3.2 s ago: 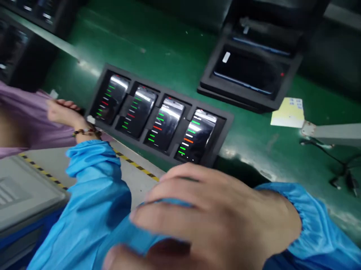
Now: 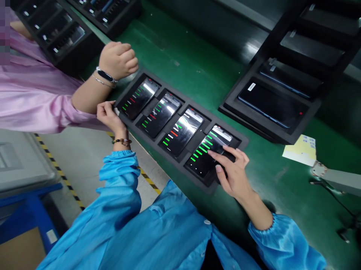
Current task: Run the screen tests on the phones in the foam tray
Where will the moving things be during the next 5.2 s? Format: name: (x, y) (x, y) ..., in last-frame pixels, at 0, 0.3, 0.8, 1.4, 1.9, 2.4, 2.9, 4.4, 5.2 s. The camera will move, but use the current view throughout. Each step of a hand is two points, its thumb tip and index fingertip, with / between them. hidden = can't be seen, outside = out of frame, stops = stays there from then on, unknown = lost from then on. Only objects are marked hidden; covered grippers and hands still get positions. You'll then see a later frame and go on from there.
left hand: (108, 105)/(113, 105) (108, 105)/(113, 105) (107, 105)/(113, 105) (108, 105)/(113, 105) (108, 105)/(113, 105) (107, 105)/(113, 105) (107, 105)/(113, 105) (106, 103)/(111, 105) (114, 95)/(109, 91)
right hand: (218, 164)/(211, 153) (219, 161)/(215, 148) (219, 162)/(213, 149) (219, 162)/(215, 147) (217, 165)/(209, 154) (216, 166)/(207, 157) (216, 166)/(207, 156) (219, 165)/(212, 155) (232, 155)/(242, 138)

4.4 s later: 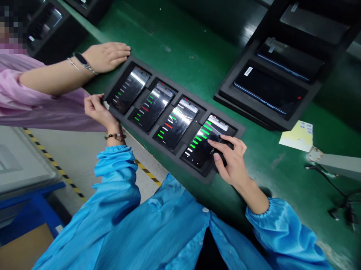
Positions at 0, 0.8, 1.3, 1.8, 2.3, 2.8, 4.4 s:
yellow sticker sheet: (298, 137) (298, 137) (299, 137) (334, 123) (340, 132) (344, 133) (313, 129)
left hand: (94, 97)/(100, 99) (102, 87)/(95, 83) (121, 105)/(119, 107) (130, 120)/(132, 120) (129, 121)/(133, 119) (129, 122)/(133, 120) (129, 119)/(124, 114)
right hand: (215, 155)/(208, 145) (228, 144)/(238, 127) (286, 149)/(289, 136) (332, 135)/outside outside outside (308, 130)/(358, 128)

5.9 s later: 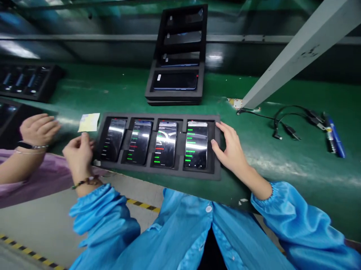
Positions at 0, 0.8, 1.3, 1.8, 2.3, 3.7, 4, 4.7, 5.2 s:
black foam tray with four lit phones: (155, 145) (208, 149) (214, 146) stops
right hand: (213, 141)/(215, 124) (271, 154)/(270, 139) (272, 163)/(261, 160) (257, 167)/(252, 150) (271, 164)/(263, 151) (244, 153)/(238, 138) (244, 153)/(237, 137) (284, 174)/(275, 162) (266, 172)/(256, 160)

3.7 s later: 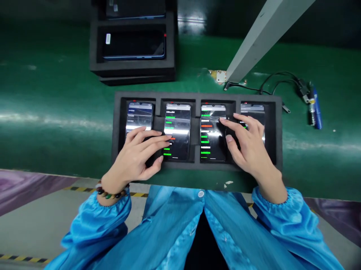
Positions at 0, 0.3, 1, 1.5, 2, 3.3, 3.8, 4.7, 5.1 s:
left hand: (160, 156)/(171, 146) (163, 156)/(169, 142) (163, 155)/(168, 140) (157, 152)/(160, 139) (118, 152)/(120, 144) (123, 150)/(131, 143) (120, 150)/(124, 138) (129, 134)/(132, 116) (127, 163)/(128, 149)
right hand: (228, 138)/(221, 121) (228, 137)/(219, 119) (268, 155)/(260, 143) (250, 155)/(241, 144) (189, 155)/(176, 143) unknown

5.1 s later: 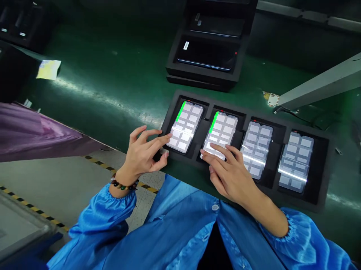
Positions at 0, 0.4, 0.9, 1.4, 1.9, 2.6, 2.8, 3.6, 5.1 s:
left hand: (168, 152)/(175, 140) (163, 158)/(169, 153) (175, 165)/(186, 159) (173, 165)/(185, 158) (175, 162)/(189, 152) (186, 136)/(199, 121) (191, 129)/(202, 112) (184, 114)/(191, 106) (167, 158)/(174, 153)
right hand: (211, 168)/(200, 158) (212, 173)/(201, 166) (229, 176)/(217, 169) (236, 178)/(225, 171) (236, 173)/(225, 165) (244, 144)/(236, 126) (244, 136)/(237, 119) (241, 134)/(233, 117) (225, 171)/(212, 162)

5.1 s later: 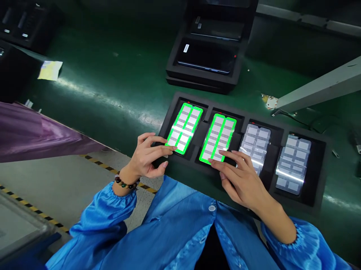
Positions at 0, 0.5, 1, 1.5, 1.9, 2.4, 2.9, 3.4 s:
left hand: (165, 159)/(173, 154) (176, 156)/(182, 150) (168, 145)/(174, 136) (176, 148)/(183, 139) (180, 144)/(188, 133) (171, 137)/(176, 126) (182, 137)/(188, 127) (193, 134)/(199, 127)
right hand: (223, 173)/(210, 164) (226, 170)/(214, 158) (215, 161)/(204, 148) (222, 156)/(212, 145) (238, 155)/(225, 142) (233, 149)/(221, 135) (228, 145)/(215, 135) (228, 135)/(215, 128)

